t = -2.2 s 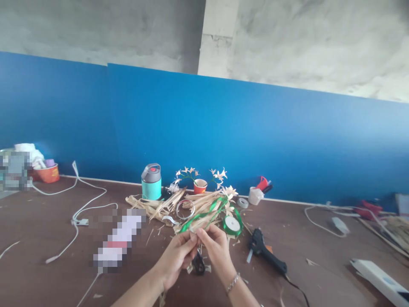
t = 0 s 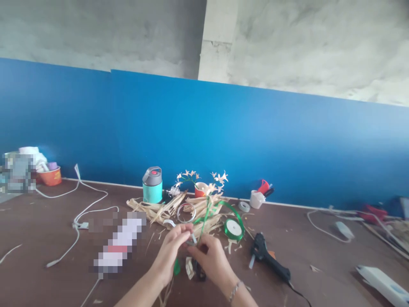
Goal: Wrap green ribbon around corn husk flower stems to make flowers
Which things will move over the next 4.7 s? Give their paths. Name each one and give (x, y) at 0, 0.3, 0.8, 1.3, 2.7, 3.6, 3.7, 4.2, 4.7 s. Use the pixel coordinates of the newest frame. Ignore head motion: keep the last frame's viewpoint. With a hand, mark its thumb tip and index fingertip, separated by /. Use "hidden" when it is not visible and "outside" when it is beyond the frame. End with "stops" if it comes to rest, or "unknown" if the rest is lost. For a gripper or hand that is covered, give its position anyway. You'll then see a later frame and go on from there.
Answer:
corn husk flower sprig with green stem: (206, 217) (192, 217) (186, 216) (177, 213) (178, 214) (173, 217) stops
green satin ribbon: (206, 218) (202, 219) (199, 220) (197, 222) (198, 221) stops
left hand: (191, 235)/(193, 228) (192, 228)/(192, 224) (189, 227)/(187, 229) (181, 220)/(179, 220) (184, 223)/(183, 223) (189, 229)/(189, 230) stops
right hand: (191, 248)/(200, 257) (187, 258)/(194, 265) (181, 263)/(182, 261) (187, 247)/(187, 254) (189, 241)/(187, 250) (192, 242)/(190, 239) (191, 244)/(189, 240) (196, 242)/(191, 247) (193, 239)/(193, 237)

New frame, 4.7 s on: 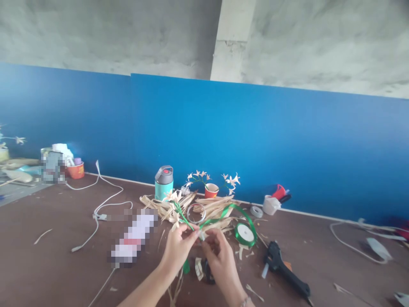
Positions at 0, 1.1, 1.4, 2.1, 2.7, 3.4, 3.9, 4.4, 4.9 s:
corn husk flower sprig with green stem: (183, 217) (182, 215) (184, 215) (194, 189) (199, 191) (213, 197) (211, 197) (209, 194) (218, 197)
green satin ribbon: (211, 222) (210, 219) (210, 217) (228, 200) (228, 199) (239, 197) (240, 196) (226, 204) (221, 209)
left hand: (201, 230)/(200, 231) (200, 230)/(200, 231) (198, 224)/(199, 234) (203, 194)/(199, 205) (208, 200)/(205, 209) (220, 210)/(214, 218) (217, 204)/(211, 214) (213, 202)/(207, 210) (220, 209)/(213, 219)
right hand: (203, 240)/(203, 238) (203, 246)/(198, 252) (201, 244)/(200, 251) (204, 227)/(202, 223) (207, 218)/(200, 215) (216, 200)/(216, 205) (215, 204)/(217, 211) (233, 194)/(230, 192) (223, 199)/(222, 204)

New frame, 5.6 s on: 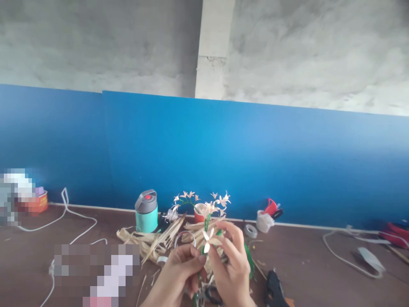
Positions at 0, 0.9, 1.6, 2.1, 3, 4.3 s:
corn husk flower sprig with green stem: (207, 234) (199, 235) (205, 248) (208, 254) (206, 242) (198, 236)
green satin ribbon: (220, 232) (221, 232) (210, 252) (237, 234) (242, 239) (220, 231)
left hand: (208, 253)/(200, 265) (204, 248)/(197, 260) (197, 277)/(199, 292) (201, 282)/(206, 291) (204, 271)/(204, 278) (175, 229)/(170, 226)
right hand: (215, 241)/(208, 243) (215, 246)/(207, 245) (222, 238)/(216, 235) (212, 244)/(214, 246) (212, 240)/(212, 235) (204, 249)/(202, 256)

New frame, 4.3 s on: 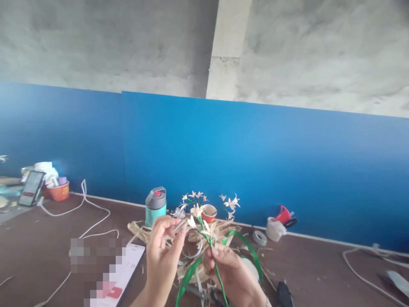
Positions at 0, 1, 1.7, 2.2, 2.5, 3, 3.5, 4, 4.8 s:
corn husk flower sprig with green stem: (207, 236) (199, 252) (207, 263) (206, 260) (207, 260) (196, 239) (197, 238) (199, 237) (204, 243)
green satin ribbon: (230, 234) (216, 252) (232, 234) stops
left hand: (185, 227)/(180, 223) (196, 240)/(193, 246) (209, 256)/(206, 258) (205, 250)/(199, 256) (204, 249)/(197, 254) (189, 225)/(188, 231) (191, 227)/(190, 235) (192, 227)/(188, 225) (199, 245)/(195, 235)
right hand: (213, 250)/(210, 256) (219, 237)/(217, 245) (210, 252)/(211, 250) (213, 254)/(213, 253) (213, 252)/(214, 252) (202, 251)/(207, 249) (204, 252)/(203, 250) (205, 251)/(205, 255) (205, 243)/(207, 258)

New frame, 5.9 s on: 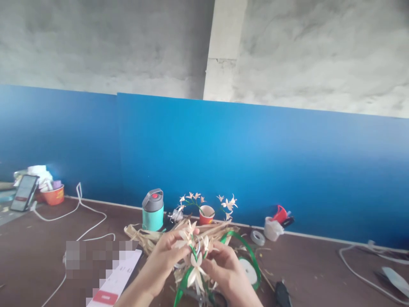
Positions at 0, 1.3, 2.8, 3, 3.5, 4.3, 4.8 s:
corn husk flower sprig with green stem: (195, 254) (196, 246) (199, 242) (201, 241) (192, 236) (188, 231) (185, 229)
left hand: (194, 244)/(196, 241) (191, 238)/(190, 247) (201, 242)/(198, 246) (203, 243)/(202, 243) (188, 229)/(189, 226) (194, 233)/(194, 240) (190, 228)/(188, 234)
right hand: (201, 259)/(201, 260) (198, 260)/(199, 259) (206, 249)/(205, 253) (206, 244)/(207, 254) (199, 252)/(197, 267) (199, 257)/(195, 273) (197, 269)/(199, 261)

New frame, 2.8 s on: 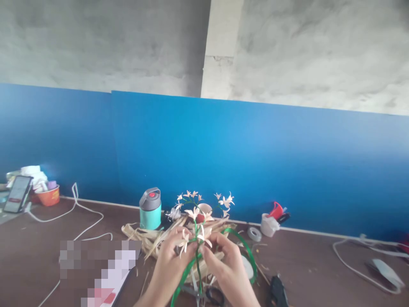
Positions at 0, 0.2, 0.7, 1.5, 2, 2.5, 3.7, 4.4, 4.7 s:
corn husk flower sprig with green stem: (196, 239) (197, 238) (189, 233) (184, 229) (182, 226) (180, 225) (176, 219) stops
left hand: (198, 239)/(195, 243) (200, 240)/(199, 240) (185, 226)/(186, 223) (191, 230)/(191, 237) (187, 225)/(185, 231) (177, 220)/(179, 222) (183, 228)/(183, 223) stops
right hand: (202, 245)/(202, 249) (203, 241)/(204, 251) (196, 249)/(194, 264) (196, 253)/(192, 270) (194, 265)/(196, 258) (199, 256)/(199, 258) (193, 259)/(194, 275) (193, 256)/(194, 274) (190, 256)/(190, 258)

